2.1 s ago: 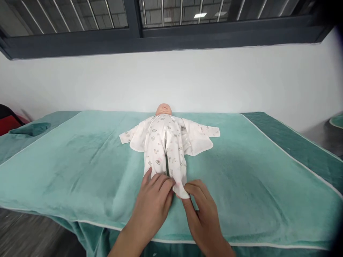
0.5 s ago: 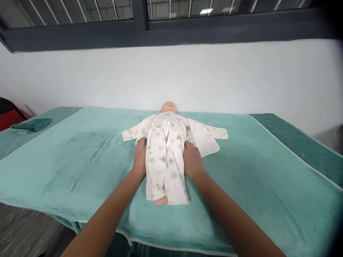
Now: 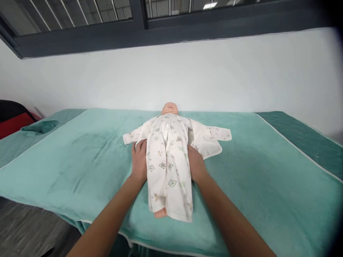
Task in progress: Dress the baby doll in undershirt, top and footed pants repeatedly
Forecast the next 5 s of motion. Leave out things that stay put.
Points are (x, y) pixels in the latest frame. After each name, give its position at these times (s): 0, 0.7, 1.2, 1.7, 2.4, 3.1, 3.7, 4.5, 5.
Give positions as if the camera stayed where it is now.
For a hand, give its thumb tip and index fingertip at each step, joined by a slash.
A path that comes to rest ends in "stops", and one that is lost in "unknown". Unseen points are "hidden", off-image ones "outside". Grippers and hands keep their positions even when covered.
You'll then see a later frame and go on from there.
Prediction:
left hand: (154, 152)/(155, 143) (145, 164)/(146, 160) (150, 138)/(151, 139) (154, 132)/(157, 131) (141, 145)/(138, 144) (138, 144)/(138, 148) (135, 143)/(134, 146) (161, 134)/(164, 141) (169, 110)/(173, 112)
right hand: (181, 154)/(177, 152) (191, 166)/(185, 171) (184, 129)/(180, 132) unknown

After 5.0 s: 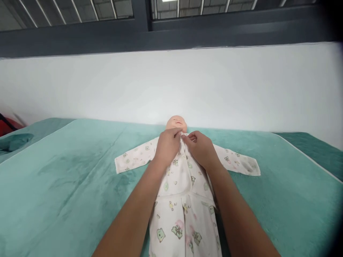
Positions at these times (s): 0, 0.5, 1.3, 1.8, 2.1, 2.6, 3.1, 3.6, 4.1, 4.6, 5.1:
left hand: (179, 133)/(184, 136) (177, 134)/(178, 137) (177, 131)/(177, 133) (179, 128)/(178, 129) (178, 129)/(177, 130) (178, 130)/(178, 129) (176, 134)/(180, 132) (177, 139)/(180, 134) (178, 146)/(182, 143) (178, 147)/(181, 146) (183, 145)/(185, 147)
right hand: (185, 136)/(188, 140) (187, 136)/(188, 140) (182, 130)/(181, 133) (182, 128)/(181, 130) (181, 130)/(179, 132) (180, 136)/(177, 135) (185, 145)/(181, 138) (187, 152)/(184, 144) (186, 152)/(188, 149) (187, 152)/(189, 156) (192, 147)/(194, 151)

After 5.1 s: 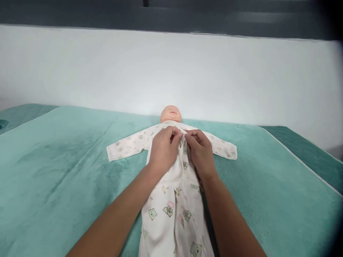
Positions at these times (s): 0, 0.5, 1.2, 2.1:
left hand: (177, 132)/(179, 135) (173, 131)/(173, 134) (175, 128)/(172, 140) (174, 130)/(169, 139)
right hand: (186, 134)/(187, 139) (183, 136)/(183, 138) (177, 139)/(175, 142) (174, 142)/(172, 143)

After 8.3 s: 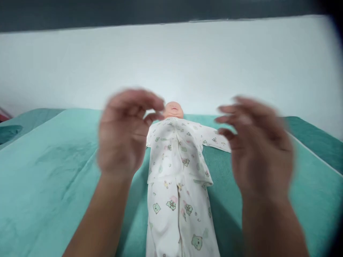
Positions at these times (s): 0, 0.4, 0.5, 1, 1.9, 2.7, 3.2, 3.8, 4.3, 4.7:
left hand: (156, 109)/(160, 113) (178, 142)/(174, 147) (178, 141)/(174, 147) (181, 139)/(176, 144) (183, 142)/(180, 142) (181, 143)/(177, 142) (174, 136)/(175, 141) (171, 130)/(177, 120) stops
right hand: (222, 122)/(218, 113) (182, 151)/(181, 149) (183, 151)/(183, 151) (186, 142)/(191, 150) (180, 147)/(181, 145) (178, 151)/(180, 141) (197, 130)/(196, 132) (181, 138)/(180, 126) (178, 129)/(173, 121) (177, 129)/(174, 123)

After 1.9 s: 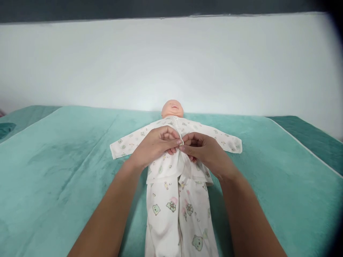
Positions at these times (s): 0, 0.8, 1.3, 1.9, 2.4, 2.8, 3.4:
left hand: (184, 142)/(180, 141) (181, 142)/(177, 141) (175, 135)/(176, 141) (170, 129)/(177, 119) (169, 130)/(176, 117) (169, 130)/(176, 119) (147, 143)/(148, 131)
right hand: (181, 147)/(182, 145) (178, 151)/(180, 141) (198, 130)/(196, 131) (182, 138)/(180, 125) (178, 128)/(173, 119) (177, 128)/(174, 122) (197, 132)/(197, 125)

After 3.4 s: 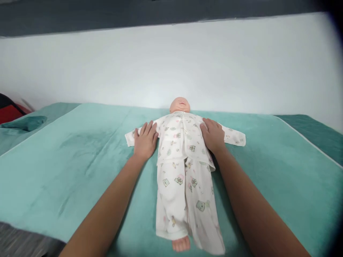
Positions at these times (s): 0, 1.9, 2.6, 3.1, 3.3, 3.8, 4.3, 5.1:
white baby garment with teal print: hidden outside outside (258, 182) (264, 160) stops
left hand: (157, 132)/(158, 123) outside outside/(168, 214) (138, 197)/(143, 189) (155, 158)/(158, 156) (175, 116)/(180, 113) stops
right hand: (202, 125)/(202, 119) outside outside/(228, 188) unknown

